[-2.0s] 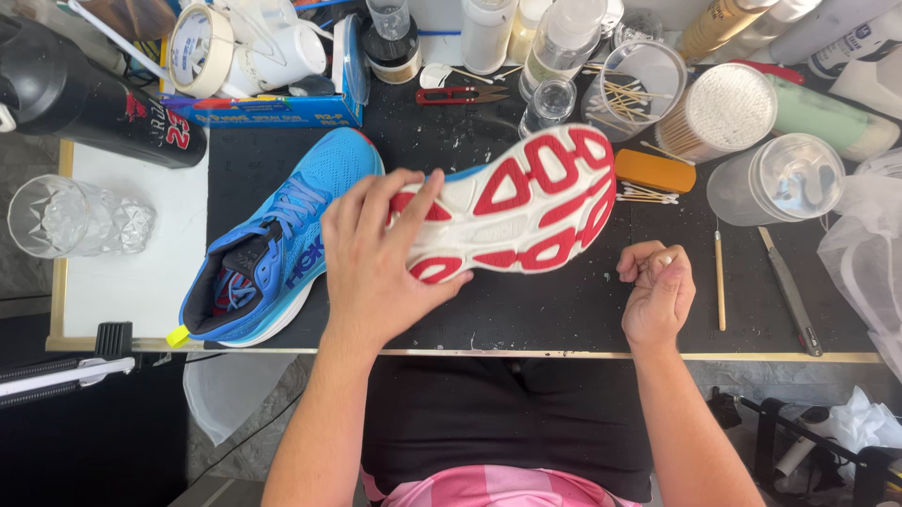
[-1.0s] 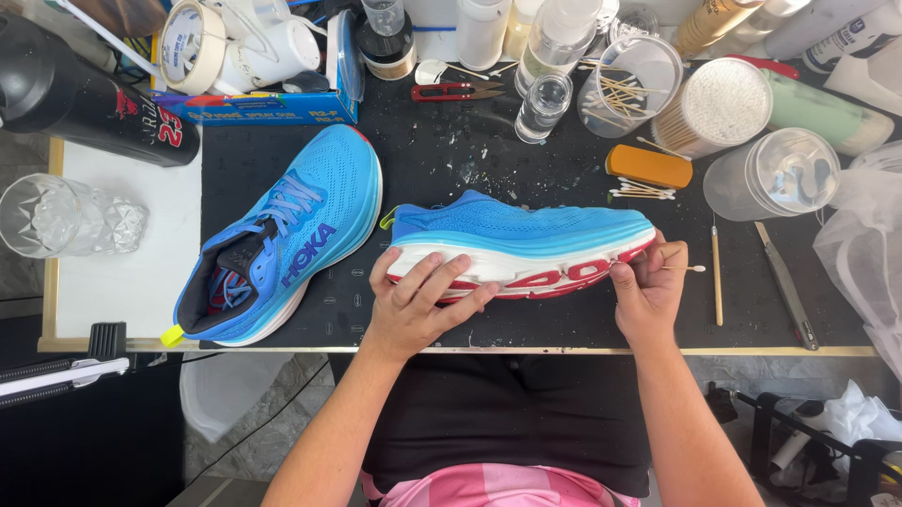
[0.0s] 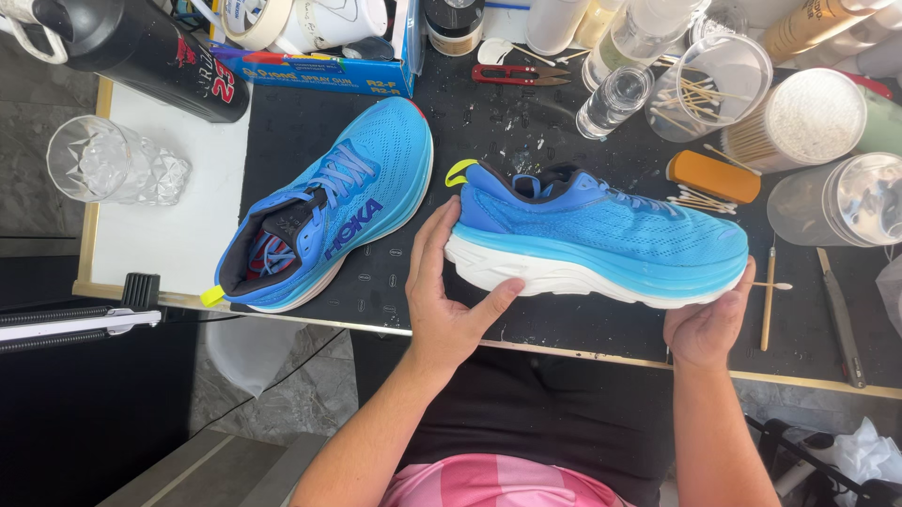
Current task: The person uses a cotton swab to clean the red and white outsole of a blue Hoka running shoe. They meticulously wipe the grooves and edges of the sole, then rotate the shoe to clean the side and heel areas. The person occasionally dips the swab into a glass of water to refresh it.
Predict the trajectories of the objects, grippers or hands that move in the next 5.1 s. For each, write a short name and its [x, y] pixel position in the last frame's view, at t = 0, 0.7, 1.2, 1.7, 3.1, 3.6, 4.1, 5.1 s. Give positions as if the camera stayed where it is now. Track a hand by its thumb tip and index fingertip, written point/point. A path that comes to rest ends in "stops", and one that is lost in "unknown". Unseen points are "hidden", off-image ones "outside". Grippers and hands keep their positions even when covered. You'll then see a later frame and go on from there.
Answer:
blue Hoka running shoe: [595, 239] [581, 254] [494, 215] [478, 186] [508, 158] stops
wooden cotton swab: [768, 284] [755, 265] [709, 79] [655, 77] [526, 261] [532, 261] [538, 217] [522, 224]
left hand: [523, 281]/[459, 202] [511, 292]/[470, 254] [456, 263]/[410, 270] [456, 238]/[406, 256] [495, 231]/[447, 251] [497, 231]/[450, 254] [499, 228]/[457, 252] [501, 229]/[459, 255]
right hand: [739, 295]/[714, 256] [707, 292]/[714, 208] [706, 89]/[719, 106] [647, 80]/[668, 68] [519, 259]/[543, 266] [522, 258]/[542, 265] [533, 224]/[537, 207] [518, 227]/[540, 207]

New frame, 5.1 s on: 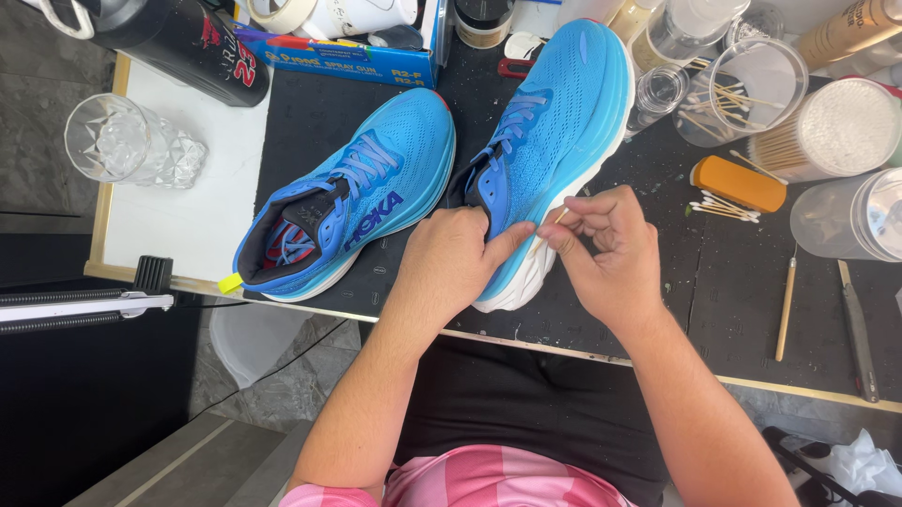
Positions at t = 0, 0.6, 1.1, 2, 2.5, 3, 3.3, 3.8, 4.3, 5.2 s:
blue Hoka running shoe: [550, 158] [550, 153] [543, 154] [547, 156] [534, 165] [563, 235] [559, 230] [554, 219] stops
wooden cotton swab: [552, 225] [552, 224] [587, 249] [563, 296] [602, 273] [606, 299] [560, 286] [579, 262] hidden hidden
left hand: [532, 229]/[484, 252] [529, 232]/[504, 159] [521, 229]/[477, 147] [527, 232]/[500, 150] [505, 222]/[488, 142] [501, 259]/[540, 193] [527, 239]/[536, 178] [525, 241]/[529, 173] [527, 237]/[531, 173] [530, 242]/[534, 183]
right hand: [549, 228]/[573, 208] [547, 229]/[567, 205] [594, 243]/[623, 224] [550, 290]/[551, 284] [593, 272]/[593, 262] [600, 305]/[601, 290] [562, 296]/[546, 281] [571, 277]/[546, 256] [556, 278]/[528, 262] [553, 285]/[525, 269]

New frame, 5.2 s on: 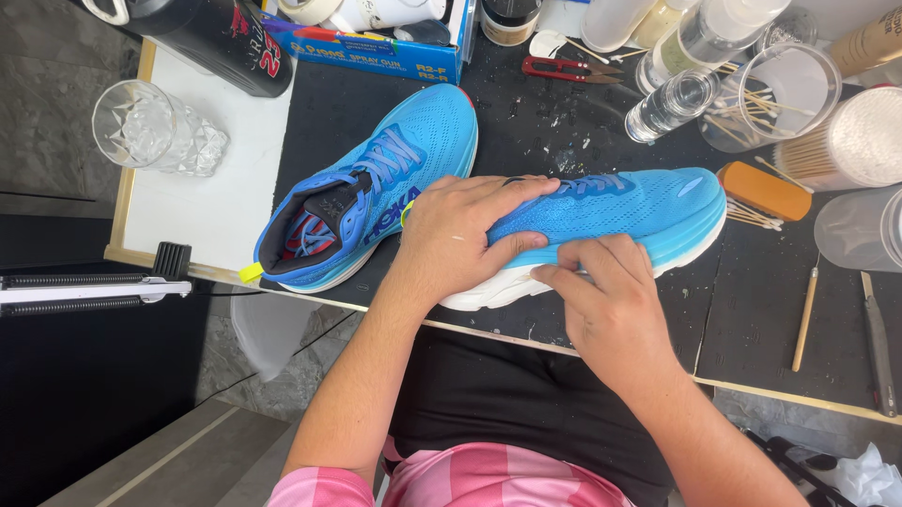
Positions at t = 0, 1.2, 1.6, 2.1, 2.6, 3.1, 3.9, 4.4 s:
blue Hoka running shoe: [571, 225] [567, 227] [572, 227] [578, 227] [587, 224] [595, 232] [590, 225] [586, 219]
wooden cotton swab: hidden hidden hidden [616, 300] [689, 306] [723, 309] [722, 308] [716, 254]
left hand: [547, 245]/[553, 186] [544, 240]/[549, 181] [543, 235]/[549, 178] [551, 247]/[547, 189] [548, 242]/[543, 180] [545, 246]/[549, 187] [564, 239]/[622, 201] [663, 265]/[727, 182]
right hand: [568, 289]/[540, 272] [533, 304]/[509, 293] [567, 308]/[541, 292] [610, 299]/[620, 292] [685, 303]/[695, 303] [726, 312]/[727, 311] [718, 306]/[724, 302] [719, 257]/[727, 253]

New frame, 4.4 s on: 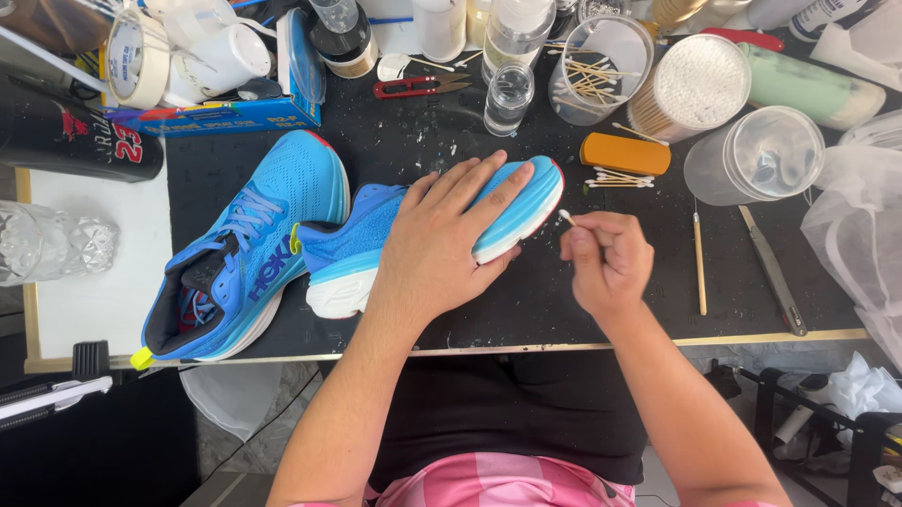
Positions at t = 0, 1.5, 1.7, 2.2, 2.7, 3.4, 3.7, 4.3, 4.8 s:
blue Hoka running shoe: [423, 232] [457, 277] [452, 282] [454, 250] [453, 237] [434, 246] [421, 256] [397, 283] [382, 234]
wooden cotton swab: [575, 225] [596, 189] [594, 190] [612, 182] [579, 197] [564, 213] [575, 207] [570, 194] [554, 202]
left hand: [514, 253]/[527, 165] [440, 332]/[448, 303] [411, 353]/[321, 279] [356, 283]/[306, 241] [350, 217]/[360, 192] [346, 230]/[344, 184] [370, 237]/[344, 197] [442, 247]/[468, 214] [407, 297]/[347, 217]
right hand: [579, 228]/[584, 222] [572, 206]/[570, 217] [572, 206]/[574, 215] [585, 216]/[592, 208] [558, 238]/[575, 220] [549, 258]/[565, 232] [571, 214]/[579, 219] [576, 190]/[574, 195] [555, 205]/[569, 182]

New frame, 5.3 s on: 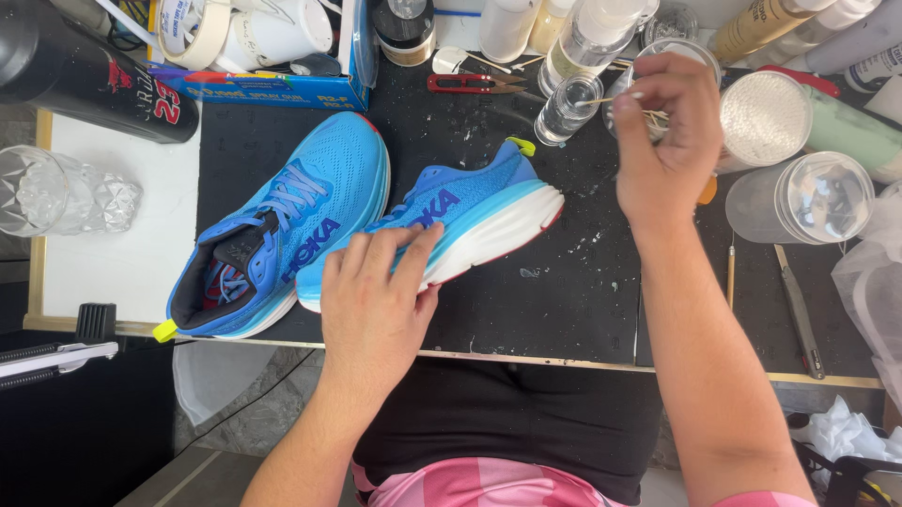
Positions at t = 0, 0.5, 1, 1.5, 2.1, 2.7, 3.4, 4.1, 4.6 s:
blue Hoka running shoe: [440, 225] [436, 246] [450, 249] [451, 258] [454, 260] [443, 250] stops
wooden cotton swab: [609, 99] [646, 133] [561, 246] [537, 281] [548, 265] [533, 251] [542, 253] [525, 274] [530, 260]
left hand: [432, 288]/[434, 225] [442, 314]/[438, 248] [462, 322]/[451, 260] [476, 311]/[460, 203] [480, 305]/[477, 209] [473, 297]/[459, 194] [482, 295]/[467, 192] [478, 296]/[460, 186] [475, 296]/[457, 183]
right hand: [625, 95]/[638, 98] [662, 134]/[682, 132] [584, 250]/[583, 237] [540, 291]/[543, 280] [548, 280]/[551, 269] [532, 269]/[540, 267] [538, 267]/[544, 273] [516, 282]/[524, 281] [528, 275]/[528, 270]

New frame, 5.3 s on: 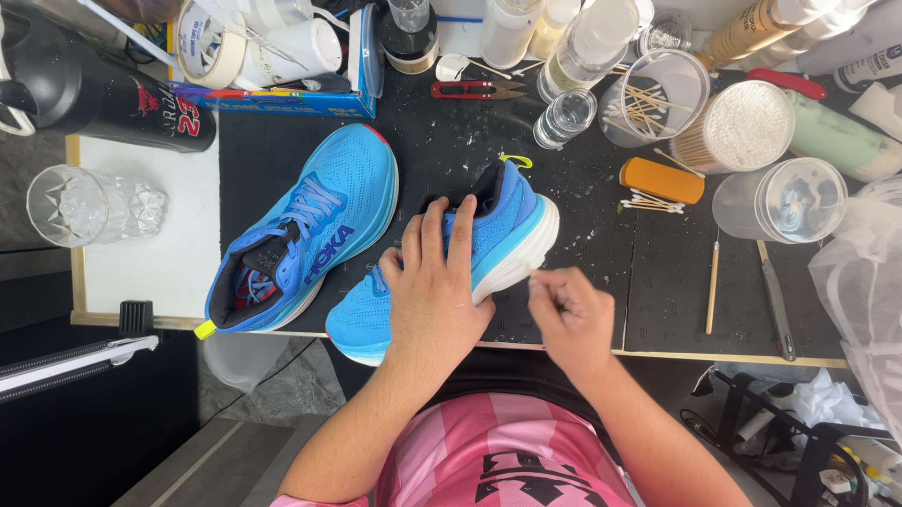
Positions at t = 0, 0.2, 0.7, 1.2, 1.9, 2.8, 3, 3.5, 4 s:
wooden cotton swab: [534, 270] [531, 267] [518, 275] [609, 174] [593, 128] [559, 264] stops
right hand: [535, 283]/[537, 278] [537, 281]/[539, 278] [526, 288]/[529, 281] [617, 180]/[618, 176] [609, 136]/[611, 137] [548, 255]/[552, 251] stops

